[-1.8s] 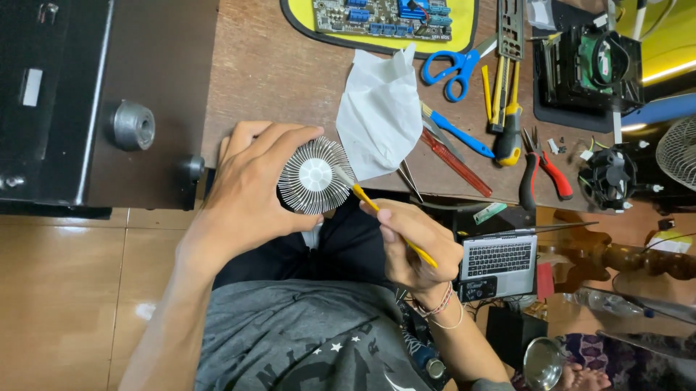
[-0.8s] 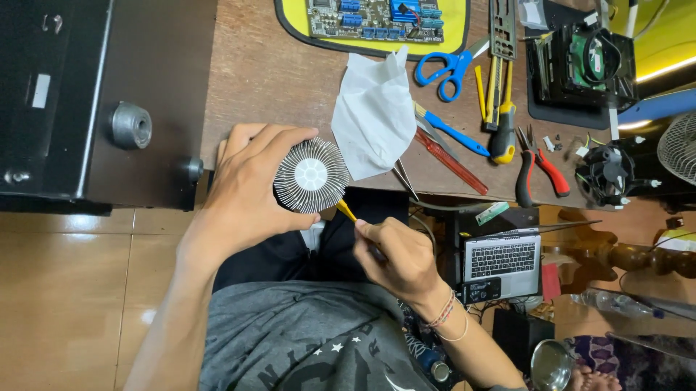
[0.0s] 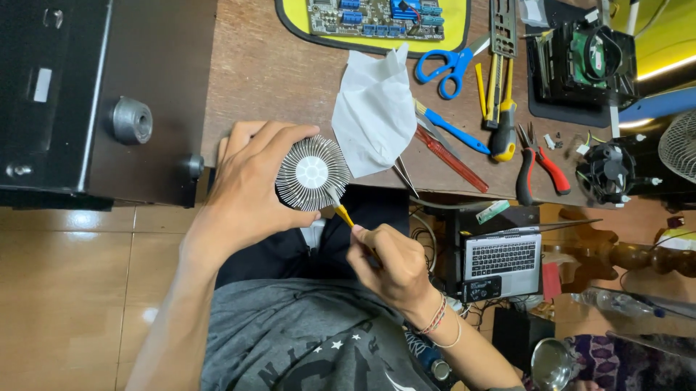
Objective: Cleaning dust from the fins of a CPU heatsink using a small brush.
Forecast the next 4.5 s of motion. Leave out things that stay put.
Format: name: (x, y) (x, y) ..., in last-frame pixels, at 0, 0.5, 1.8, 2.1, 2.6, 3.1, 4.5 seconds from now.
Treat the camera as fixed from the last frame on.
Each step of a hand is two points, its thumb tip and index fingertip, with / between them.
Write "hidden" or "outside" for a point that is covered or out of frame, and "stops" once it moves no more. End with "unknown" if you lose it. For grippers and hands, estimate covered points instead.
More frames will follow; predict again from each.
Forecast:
small yellow-handled brush: (353, 226) (353, 230) (361, 227) (387, 207) (362, 229) (367, 214) (351, 228)
left hand: (308, 219)/(316, 132) (309, 218)/(316, 134) (312, 223)/(313, 136) (313, 220)/(312, 136) (319, 220)/(310, 137) stops
right hand: (355, 238)/(359, 239) (354, 244)/(358, 240) (366, 239)/(370, 236) (390, 214)/(395, 210) (366, 247)/(367, 240) (373, 229)/(373, 218) (359, 244)/(352, 231)

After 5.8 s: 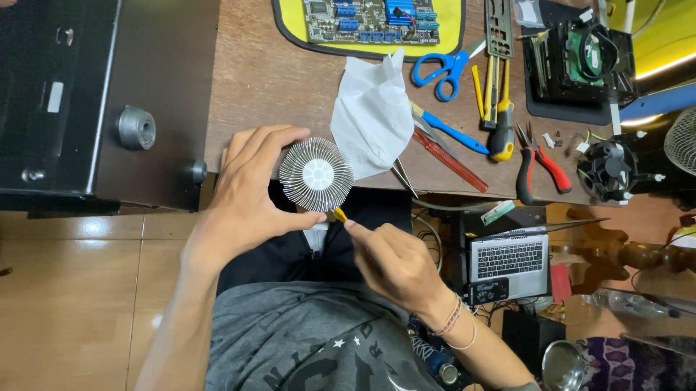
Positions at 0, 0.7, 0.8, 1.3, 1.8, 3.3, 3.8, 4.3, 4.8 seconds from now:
small yellow-handled brush: (348, 224) (352, 226) (346, 226) (372, 206) (356, 224) (350, 224) (374, 205) (350, 225) (372, 200)
right hand: (361, 241)/(349, 222) (364, 243)/(352, 223) (359, 242)/(348, 226) (384, 221)/(376, 205) (366, 244)/(356, 226) (360, 243)/(353, 229) (387, 222)/(377, 204) (362, 244)/(354, 232) (384, 217)/(377, 195)

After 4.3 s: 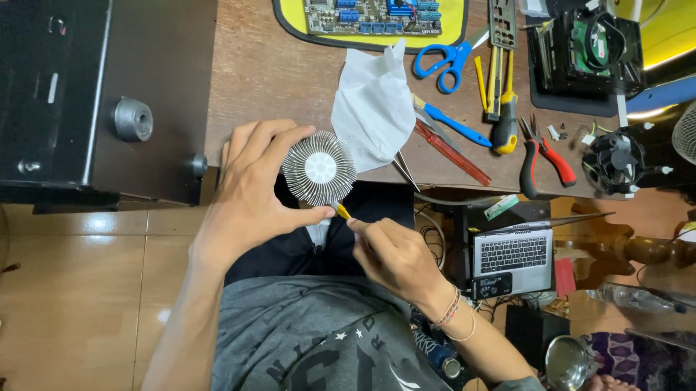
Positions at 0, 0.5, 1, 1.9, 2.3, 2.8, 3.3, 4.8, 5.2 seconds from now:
small yellow-handled brush: (350, 220) (371, 194) (355, 215) (356, 215) (367, 203) (362, 214) (359, 218) (353, 219) (386, 200)
right hand: (362, 239)/(354, 227) (384, 212)/(375, 190) (368, 241)/(356, 214) (372, 237)/(359, 216) (381, 225)/(369, 200) (376, 231)/(366, 216) (371, 236)/(361, 221) (367, 238)/(356, 220) (399, 217)/(390, 199)

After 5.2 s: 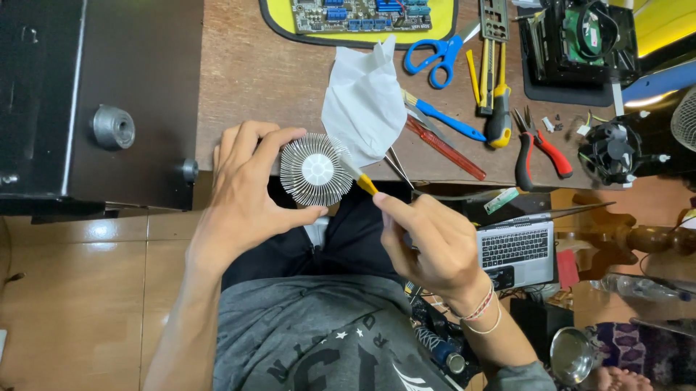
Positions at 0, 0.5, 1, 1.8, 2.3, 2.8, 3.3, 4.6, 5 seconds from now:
small yellow-handled brush: (377, 195) (357, 211) (358, 211) (350, 214) (353, 209) (350, 216) (369, 195) (348, 221) (377, 196)
right hand: (392, 213)/(381, 195) (368, 230)/(358, 213) (377, 229)/(364, 214) (364, 230)/(355, 215) (366, 230)/(356, 212) (359, 233)/(361, 229) (382, 210)/(373, 197) (362, 237)/(356, 227) (385, 213)/(380, 198)

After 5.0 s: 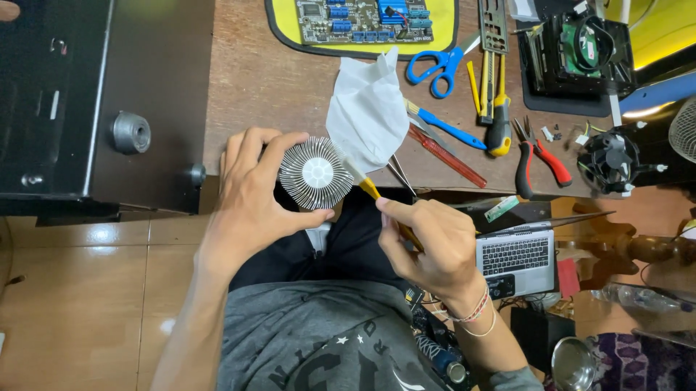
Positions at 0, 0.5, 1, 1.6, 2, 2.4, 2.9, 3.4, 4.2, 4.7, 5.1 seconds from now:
small yellow-handled brush: (381, 201) (350, 223) (366, 206) (357, 215) (359, 212) (360, 208) (355, 213) (357, 202) (357, 217) stops
right hand: (388, 217)/(384, 202) (362, 238)/(357, 230) (375, 221)/(370, 207) (367, 232)/(361, 219) (376, 229)/(365, 212) (377, 226)/(366, 208) (372, 229)/(362, 213) (374, 219)/(360, 199) (376, 231)/(361, 214) (377, 222)/(365, 208) (371, 231)/(360, 214)

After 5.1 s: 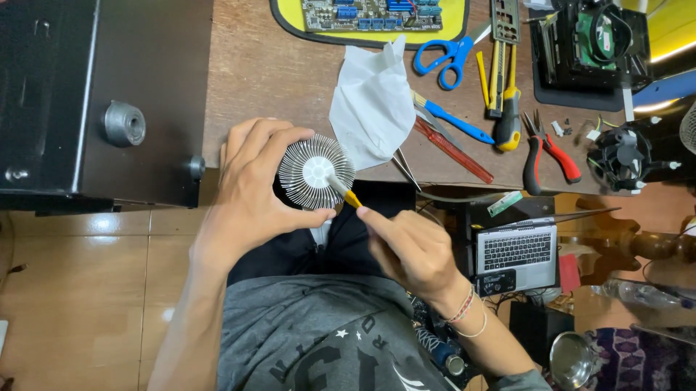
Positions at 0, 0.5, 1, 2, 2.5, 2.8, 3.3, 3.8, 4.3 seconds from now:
round finned aluminum CPU heatsink: (318, 172) (318, 173) (318, 172) (318, 173) (321, 173) (320, 173) (326, 175) (358, 186) (362, 191)
small yellow-handled brush: (361, 210) (351, 218) (355, 213) (361, 218) (356, 214) (359, 220) (384, 222) (416, 206) (412, 204)
left hand: (325, 215)/(311, 138) (324, 215)/(312, 140) (330, 214)/(309, 139) (332, 215)/(306, 141) (324, 215)/(313, 135) (326, 211)/(310, 139) (334, 209)/(308, 132) (357, 221)/(334, 146) (370, 217)/(338, 154)
right hand: (374, 226)/(363, 209) (366, 233)/(353, 218) (370, 230)/(358, 211) (381, 231)/(364, 219) (372, 231)/(360, 213) (370, 241)/(361, 220) (398, 245)/(381, 227) (418, 205)/(395, 191) (406, 198)/(383, 198)

